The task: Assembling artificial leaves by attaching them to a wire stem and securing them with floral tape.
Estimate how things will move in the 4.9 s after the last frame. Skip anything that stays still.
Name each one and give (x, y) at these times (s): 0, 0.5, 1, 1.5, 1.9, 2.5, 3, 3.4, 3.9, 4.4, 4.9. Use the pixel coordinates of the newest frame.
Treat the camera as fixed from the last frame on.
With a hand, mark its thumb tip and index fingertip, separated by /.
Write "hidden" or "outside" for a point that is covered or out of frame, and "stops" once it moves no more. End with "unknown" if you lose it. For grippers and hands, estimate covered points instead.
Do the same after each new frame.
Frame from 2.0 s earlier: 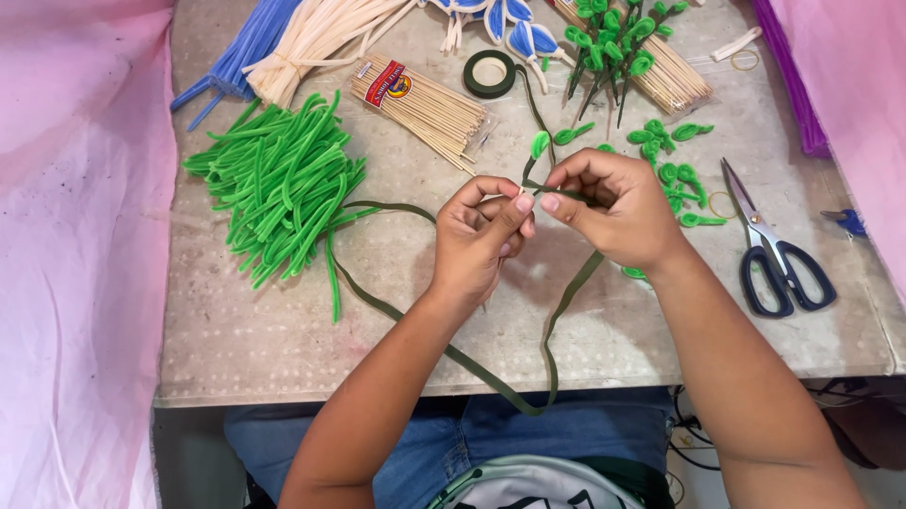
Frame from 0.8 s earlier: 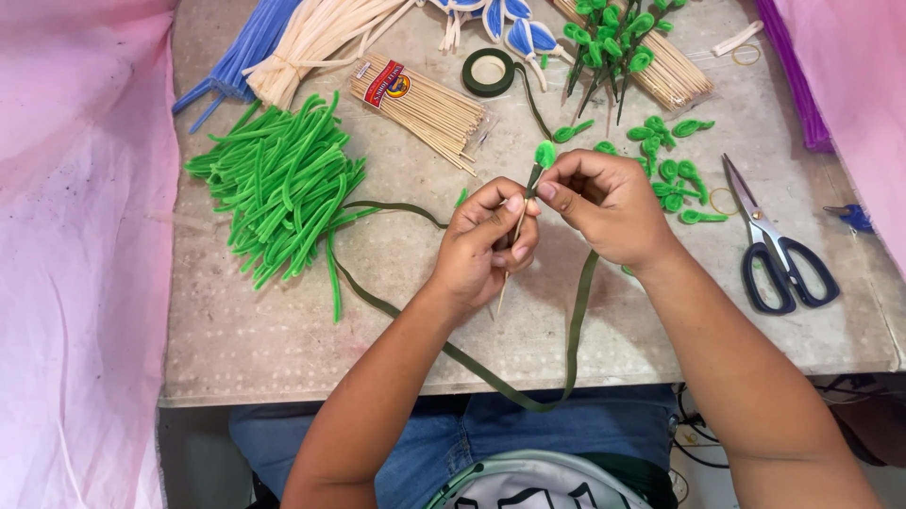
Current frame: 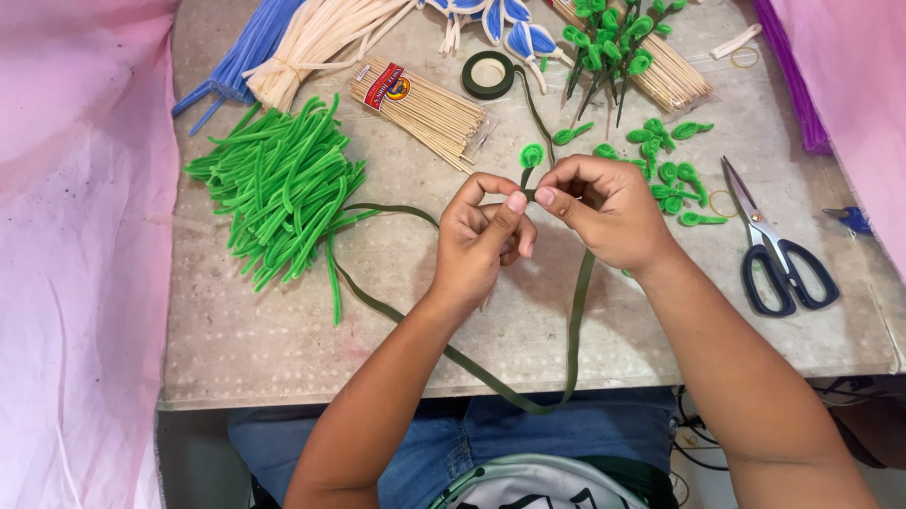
wooden skewer stem with leaf tip: (515, 209) (491, 196) (494, 201) (505, 205) (511, 210) (507, 212) (514, 223) (514, 223) (511, 227) (511, 225) (508, 232)
dark green floral tape: (579, 300) (527, 294) (527, 299) (526, 300) (526, 301) (531, 304) (533, 312) (534, 311) (532, 314) stops
black-handled scissors: (766, 238) (766, 238) (766, 238) (766, 238) (764, 242) (762, 248) (634, 298) (611, 290) (610, 289) (621, 279) (768, 233)
green pipe-cleaner leaf: hidden hidden hidden (556, 196) (552, 207) (553, 213) (562, 232) (565, 237) (561, 240) (558, 242) (556, 246)
left hand: (516, 193)/(522, 191) (492, 185)/(490, 192) (492, 185)/(493, 184) (528, 202)/(530, 199) (536, 210)/(533, 219) (539, 212)/(535, 222) (550, 229)/(542, 240) (546, 239)/(544, 235) (545, 245)/(543, 239) (544, 244)/(541, 238) (548, 242)/(531, 251)
right hand: (539, 192)/(540, 191) (620, 162)/(619, 162) (616, 185)/(624, 182) (557, 193)/(555, 182) (692, 179)/(690, 168) (787, 293)/(789, 264) (610, 359)/(651, 326) (589, 335)/(614, 313) (591, 331)/(617, 314) (607, 316)/(621, 321) (750, 255)/(782, 277)

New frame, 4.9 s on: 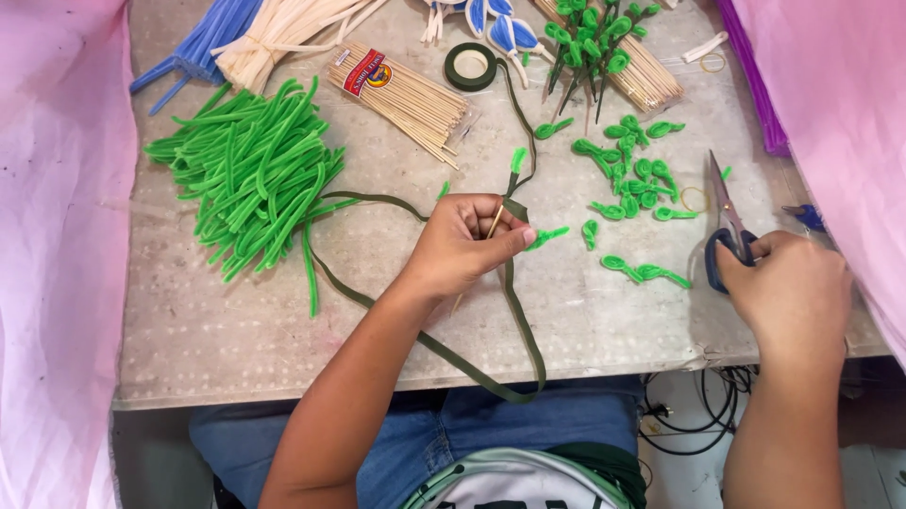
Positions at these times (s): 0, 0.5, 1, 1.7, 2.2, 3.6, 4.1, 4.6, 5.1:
wooden skewer stem with leaf tip: (495, 222) (496, 220) (501, 219) (486, 210) (491, 210) (510, 206) (512, 202) (512, 204) (505, 201)
black-handled scissors: (736, 229) (725, 228) (712, 226) stops
green pipe-cleaner leaf: (544, 236) (544, 236) (547, 236) (530, 221) (530, 227) (529, 159) (515, 173) (509, 176) (503, 172)
left hand: (536, 233)/(519, 241) (535, 234)/(520, 242) (542, 232)/(526, 240) (519, 218)/(517, 218) (521, 216)/(524, 215) (507, 199)/(525, 191) (513, 200)/(536, 192) (510, 193)/(532, 206) (501, 188)/(520, 200)
right hand: (720, 250)/(747, 271) (691, 273)/(761, 277) (587, 250)/(585, 223) (535, 222)/(532, 209) (539, 219)/(527, 228) (536, 172)/(533, 160) (525, 178)/(523, 171) (521, 176)/(534, 170) (508, 194)/(518, 191)

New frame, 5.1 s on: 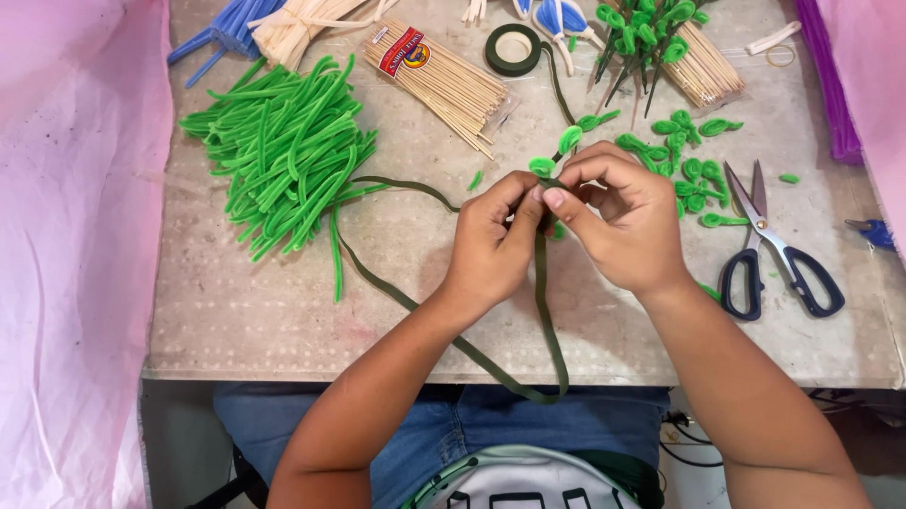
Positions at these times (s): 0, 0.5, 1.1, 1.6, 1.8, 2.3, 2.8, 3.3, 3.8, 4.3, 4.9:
wooden skewer stem with leaf tip: (541, 198) (545, 201) (549, 205) (560, 196) (558, 195) (542, 194) (546, 192) (549, 189) (546, 192) (548, 193) (539, 195)
dark green floral tape: (544, 305) (529, 312) (569, 302) (574, 301) (568, 299) (547, 304) (560, 307) (555, 300) (540, 306) stops
green pipe-cleaner leaf: (541, 167) (550, 171) (548, 172) (558, 159) (555, 157) (556, 150) (577, 167) (572, 167) (578, 168) (584, 171) (568, 176)
left hand: (537, 185)/(557, 198) (539, 187)/(559, 203) (545, 197)/(566, 222) (557, 197)/(556, 178) (553, 192)/(552, 188) (540, 182)/(547, 188) (546, 179)/(555, 194) (543, 186)/(551, 190) (539, 187)/(548, 196) (544, 190)/(553, 204) (533, 187)/(548, 205)
right hand: (544, 191)/(555, 189) (552, 197)/(561, 198) (559, 186)/(564, 188) (569, 171)/(573, 169) (565, 171)/(570, 168) (559, 179)/(557, 173) (551, 182)/(543, 166) (557, 176)/(554, 178) (565, 185)/(569, 193) (561, 189)/(570, 194) (554, 193)/(560, 194)

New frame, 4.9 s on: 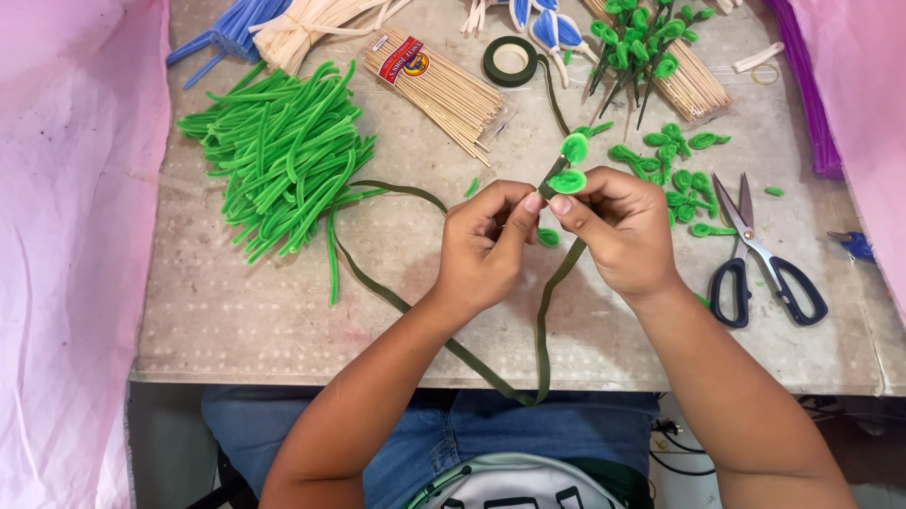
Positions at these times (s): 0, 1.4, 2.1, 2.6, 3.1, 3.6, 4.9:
wooden skewer stem with leaf tip: (538, 201) (530, 223) (552, 194) stops
dark green floral tape: (542, 308) (556, 309) (561, 306) (560, 307) (557, 309) (563, 303) (570, 307)
green pipe-cleaner leaf: (566, 182) (531, 187) (546, 158) (558, 150) (580, 175) (561, 171) (561, 152)
left hand: (533, 193)/(547, 211) (524, 171)/(517, 171) (546, 203)/(531, 186) (536, 182)/(541, 180) (540, 194)/(547, 192) (547, 202)/(544, 190) (542, 199)/(547, 201)
right hand: (552, 199)/(558, 201) (533, 203)/(522, 197) (557, 188)/(554, 184) (552, 183)/(553, 184) (557, 193)/(550, 172) (562, 188)/(558, 181) (558, 193)/(550, 193)

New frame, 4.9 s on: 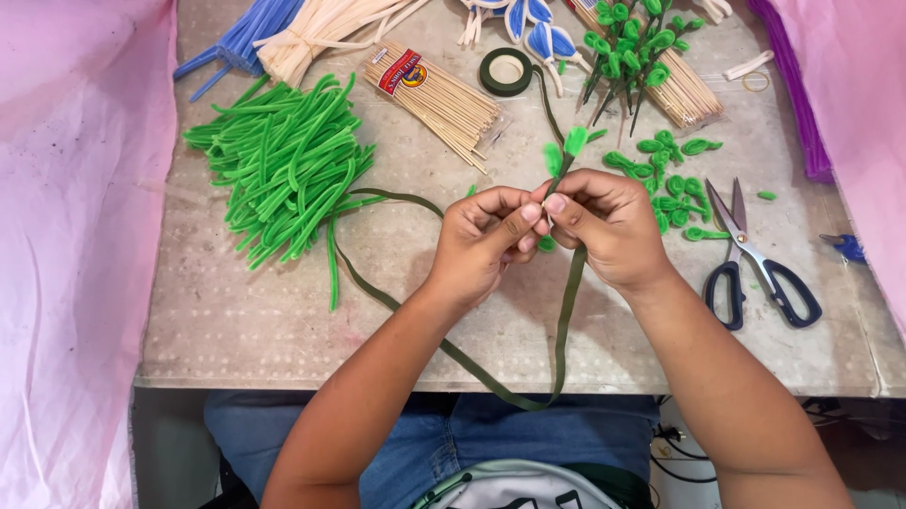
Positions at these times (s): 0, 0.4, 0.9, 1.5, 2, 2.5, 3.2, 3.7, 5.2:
wooden skewer stem with leaf tip: (544, 202) (549, 215) (554, 216) (555, 202) (551, 198) (536, 181) (516, 181) (512, 179) (547, 188)
dark green floral tape: (565, 311) (568, 312) (574, 308) (569, 308) (562, 305) (546, 298) (531, 294) (536, 287) (596, 305)
green pipe-cleaner leaf: (553, 160) (566, 166) (566, 166) (571, 157) (559, 150) (539, 140) (520, 132) (510, 129) (552, 142)
green pipe-cleaner leaf: (545, 243) (545, 243) (545, 243) (545, 243) (545, 243) (545, 243) (548, 216) (536, 203) (575, 166)
left hand: (536, 206)/(541, 207) (485, 175)/(533, 203) (504, 193)/(484, 118) (549, 224)/(558, 225) (545, 218)/(554, 227) (529, 206)/(540, 210) (527, 207)/(532, 203) (525, 206)/(529, 207) (535, 201)/(557, 205)
right hand: (552, 200)/(544, 200) (556, 200)/(573, 202) (562, 200)/(574, 202) (563, 190)/(576, 193) (557, 188)/(561, 187) (636, 170)/(633, 161) (542, 222)/(541, 215) (545, 205)/(553, 196) (575, 171)/(577, 172)

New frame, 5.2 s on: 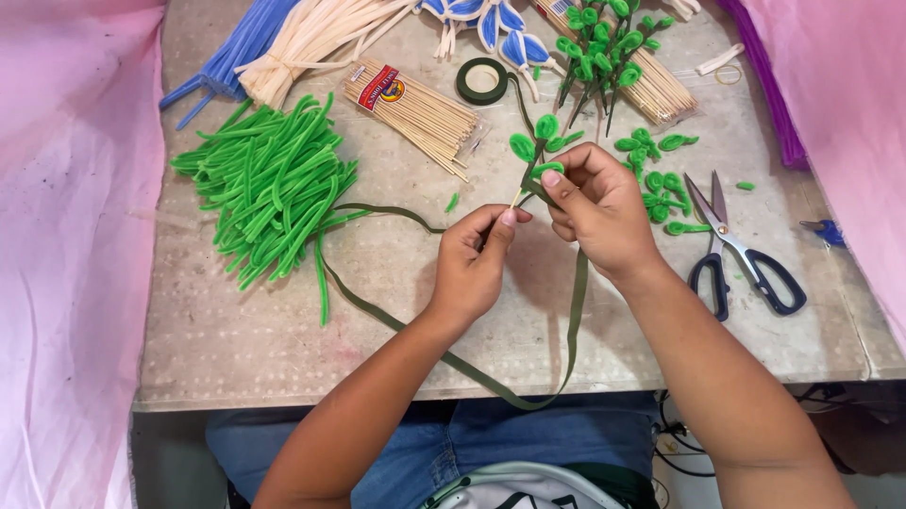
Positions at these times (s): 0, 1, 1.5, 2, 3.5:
dark green floral tape: (578, 304) (563, 305) (549, 302) (548, 301) (542, 306)
green pipe-cleaner leaf: (522, 147) (518, 155) (510, 155) (501, 155) (534, 154)
green pipe-cleaner leaf: (546, 170) (532, 174) (524, 177) (520, 179) (532, 196)
left hand: (510, 206)/(532, 208) (507, 212)/(515, 213) (508, 198)/(509, 214) (499, 196)/(519, 212) (524, 217)/(509, 200)
right hand: (548, 174)/(550, 175) (537, 178)/(537, 178) (531, 178)/(535, 188) (529, 182)/(533, 189) (530, 193)/(521, 196)

